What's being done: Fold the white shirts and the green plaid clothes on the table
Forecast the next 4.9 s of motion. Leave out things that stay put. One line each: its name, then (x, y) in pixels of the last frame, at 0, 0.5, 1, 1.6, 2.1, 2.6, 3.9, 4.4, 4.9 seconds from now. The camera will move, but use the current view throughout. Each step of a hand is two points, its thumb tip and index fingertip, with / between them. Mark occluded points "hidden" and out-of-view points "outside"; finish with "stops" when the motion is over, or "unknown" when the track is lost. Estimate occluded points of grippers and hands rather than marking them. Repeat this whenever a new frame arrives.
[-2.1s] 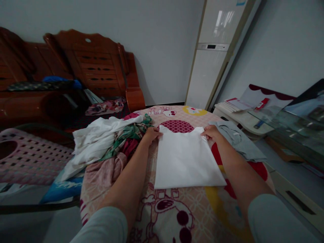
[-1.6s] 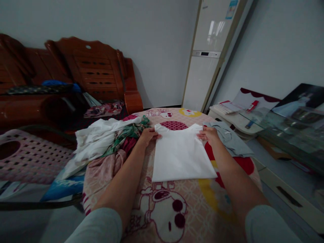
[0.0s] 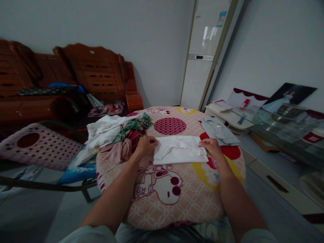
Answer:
left hand: (157, 144)/(158, 145) (173, 144)/(176, 139) (175, 151)/(180, 145) (175, 152)/(181, 146) (177, 155)/(183, 148) (178, 156)/(183, 147) (157, 140)/(159, 140) (157, 140)/(158, 140) (157, 144)/(160, 141)
right hand: (200, 143)/(199, 144) (191, 144)/(186, 140) (191, 145)/(186, 141) (186, 148)/(182, 144) (194, 141)/(191, 135) (192, 144)/(189, 140) (197, 143)/(197, 141) (177, 147)/(175, 137) (160, 160)/(157, 147)

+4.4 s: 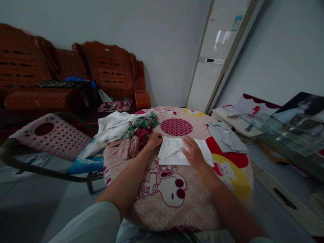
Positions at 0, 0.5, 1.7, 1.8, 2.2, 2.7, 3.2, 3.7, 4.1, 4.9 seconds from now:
folded white shirt: (181, 151) (189, 151) (190, 153) (190, 153) (190, 153) (190, 152) (190, 152) (189, 152) stops
left hand: (163, 139)/(163, 140) (163, 143)/(166, 141) (164, 141)/(166, 141) (164, 143)/(166, 141) (167, 144)/(166, 141) (169, 141)/(165, 141) (164, 139)/(164, 139) (162, 139)/(164, 140) (164, 140)/(165, 138) (178, 140)/(179, 140)
right hand: (184, 148)/(182, 138) (165, 160)/(163, 147) (176, 145)/(174, 146) stops

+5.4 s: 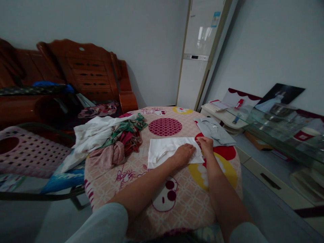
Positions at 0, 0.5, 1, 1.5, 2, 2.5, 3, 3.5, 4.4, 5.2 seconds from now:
left hand: (190, 154)/(195, 152) (191, 147)/(192, 146) (190, 148)/(193, 144) (191, 149)/(192, 146) (186, 139)/(185, 142) (187, 140)/(186, 143) (190, 153)/(193, 151) (192, 154)/(192, 154) (158, 134)/(160, 132) (155, 141)/(150, 143)
right hand: (198, 138)/(196, 139) (198, 138)/(196, 139) (197, 143)/(195, 141) (197, 140)/(196, 139) (195, 142)/(192, 140) (194, 141)/(191, 139) (198, 140)/(195, 139) (188, 142)/(183, 139) (185, 143)/(181, 139) (195, 142)/(194, 139)

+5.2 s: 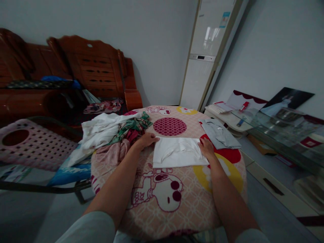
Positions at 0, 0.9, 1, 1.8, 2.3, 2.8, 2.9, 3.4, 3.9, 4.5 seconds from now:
folded white shirt: (180, 153) (180, 152) (180, 152) (197, 134) (223, 127) (219, 132) stops
right hand: (199, 143)/(198, 140) (197, 142)/(198, 141) (197, 141)/(198, 139) (215, 137)/(214, 138) (230, 140)/(230, 139) (235, 142)/(238, 143) (228, 138)/(227, 139) (202, 140)/(201, 142) stops

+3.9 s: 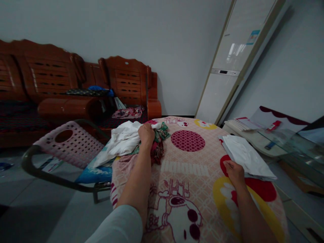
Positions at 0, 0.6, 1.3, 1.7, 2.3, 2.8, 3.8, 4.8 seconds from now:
plain white shirt: (126, 137) (125, 137) (134, 133) (155, 136) (185, 150) (190, 146) (192, 160) (201, 159)
left hand: (151, 128)/(152, 127) (145, 131)/(146, 129) (165, 125)/(166, 121) (199, 148)/(203, 145) (201, 153)/(198, 153) (185, 142)/(185, 137) (177, 136)/(180, 131) (169, 132)/(169, 132)
right hand: (225, 162)/(223, 163) (225, 162)/(223, 163) (224, 162)/(222, 165) (210, 160)/(211, 152) (234, 166)/(233, 157) (230, 164)/(226, 157) (206, 165)/(203, 168) (240, 161)/(236, 162)

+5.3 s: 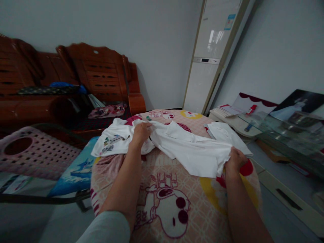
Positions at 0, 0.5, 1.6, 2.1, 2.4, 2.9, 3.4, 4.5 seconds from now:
plain white shirt: (190, 148) hidden (192, 149) (192, 149) (192, 150) (192, 150) (188, 148) (182, 151)
left hand: (147, 129)/(151, 125) (142, 128)/(142, 127) (146, 140)/(146, 132) (128, 123)/(126, 121) (137, 132)/(138, 129) (165, 139)/(163, 137) (161, 125)/(163, 125) (159, 138)/(160, 136)

